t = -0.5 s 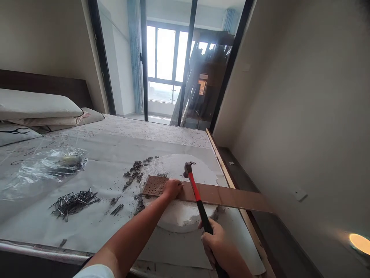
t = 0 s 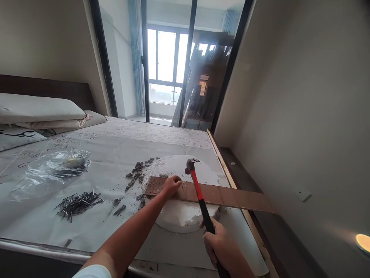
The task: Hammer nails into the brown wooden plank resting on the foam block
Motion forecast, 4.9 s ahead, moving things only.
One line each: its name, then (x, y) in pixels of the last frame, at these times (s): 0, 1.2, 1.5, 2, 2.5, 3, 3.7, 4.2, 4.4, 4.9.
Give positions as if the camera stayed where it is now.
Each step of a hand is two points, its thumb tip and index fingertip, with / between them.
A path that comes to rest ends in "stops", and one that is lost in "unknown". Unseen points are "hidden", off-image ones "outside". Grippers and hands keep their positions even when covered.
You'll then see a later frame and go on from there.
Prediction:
red and black claw hammer: (203, 205) (207, 217) (209, 217) (210, 216) (209, 220) (208, 217) (205, 209) (218, 209) (219, 208) (216, 206)
small metal nail: hidden hidden hidden hidden (126, 212) (127, 211) (133, 194) (185, 182) stops
left hand: (180, 182)/(182, 183) (114, 215)/(115, 216) (117, 214)/(117, 214) (121, 213)/(123, 214) (118, 222)/(120, 224) (119, 221)/(122, 223) (135, 195)/(136, 196) (186, 181)/(185, 184) stops
right hand: (204, 238)/(200, 228) (204, 220)/(204, 219) (205, 219)/(206, 217) (208, 219)/(208, 217) (202, 222)/(202, 219) (201, 224)/(202, 216) (196, 214)/(198, 214) (212, 225)/(210, 216) (214, 227)/(211, 218) (214, 230)/(209, 219)

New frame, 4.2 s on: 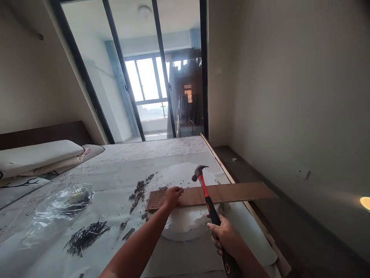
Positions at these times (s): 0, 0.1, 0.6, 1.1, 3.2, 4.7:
red and black claw hammer: (210, 207) (211, 207) (207, 205) (201, 206) (200, 216) (207, 221)
left hand: (183, 189)/(183, 192) (184, 189)/(185, 192) (184, 190)/(185, 192) (185, 191)/(186, 194) (153, 194)/(155, 192) (133, 238)/(130, 236)
right hand: (205, 223)/(206, 216) (207, 224)/(208, 218) (206, 228)/(205, 219) (201, 234)/(200, 222) (202, 239)/(201, 234) (208, 220)/(204, 231)

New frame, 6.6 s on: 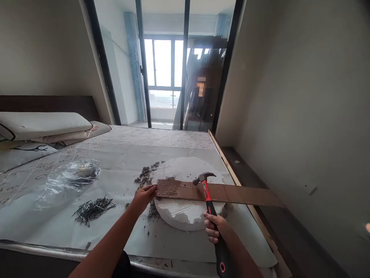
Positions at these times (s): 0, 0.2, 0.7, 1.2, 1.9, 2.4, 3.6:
red and black claw hammer: (211, 210) (213, 204) (219, 202) (220, 202) (218, 202) stops
small metal nail: (156, 187) (167, 186) (194, 181) (196, 181) (196, 182) (196, 184) (196, 187)
left hand: (157, 186)/(158, 188) (171, 185)/(168, 192) (196, 179)/(193, 186) (198, 180)/(194, 186) (197, 181)/(194, 187) (197, 183)/(195, 189) (196, 187)/(196, 189)
right hand: (203, 212)/(208, 217) (204, 209)/(207, 211) (214, 212)/(214, 210) (215, 215)/(214, 211) (216, 217)/(214, 212) (214, 219)/(211, 214) (215, 224)/(211, 217)

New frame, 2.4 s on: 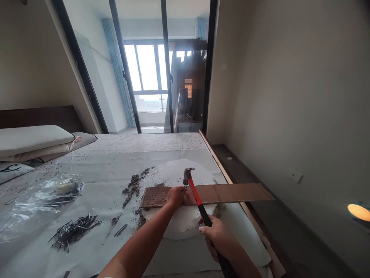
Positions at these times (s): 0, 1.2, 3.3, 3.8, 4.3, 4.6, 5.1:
red and black claw hammer: (202, 210) (203, 209) (209, 222) (210, 222) (211, 221) (211, 220) (216, 210)
small metal nail: hidden hidden hidden hidden (124, 228) (132, 209) (181, 188)
left hand: (186, 188)/(185, 195) (186, 193)/(186, 195) (118, 206)/(123, 208) (120, 237)/(122, 234) (121, 231)/(123, 229) (134, 209)/(135, 211) (183, 185)/(181, 191)

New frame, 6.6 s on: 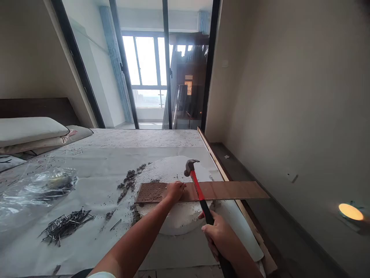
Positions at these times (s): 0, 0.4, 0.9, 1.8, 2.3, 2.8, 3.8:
red and black claw hammer: (204, 204) (201, 204) (196, 212) (198, 210) (197, 215) (201, 215) (204, 215)
left hand: (185, 185)/(185, 191) (186, 185)/(185, 192) (185, 188)/(185, 194) (174, 181)/(175, 180) (176, 180)/(177, 182) unknown
right hand: (203, 228)/(198, 218) (200, 231)/(195, 220) (198, 234)/(194, 224) (201, 234)/(196, 228) (197, 238)/(195, 232) (200, 233)/(197, 228) (201, 226)/(198, 220)

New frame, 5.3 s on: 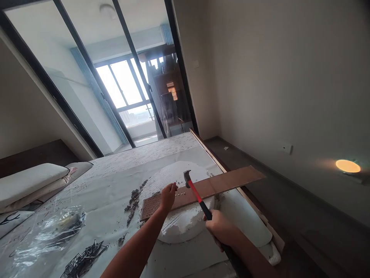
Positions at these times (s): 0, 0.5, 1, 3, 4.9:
red and black claw hammer: (205, 209) (199, 213) (209, 204) (200, 210) (201, 218)
small metal nail: (176, 185) (162, 188) (184, 187) hidden hidden
left hand: (175, 182)/(178, 189) (161, 185)/(164, 192) (185, 185)/(185, 192) unknown
right hand: (207, 227)/(203, 220) (200, 231)/(198, 226) (208, 221)/(205, 214) (203, 232)/(199, 222) (205, 239)/(202, 233)

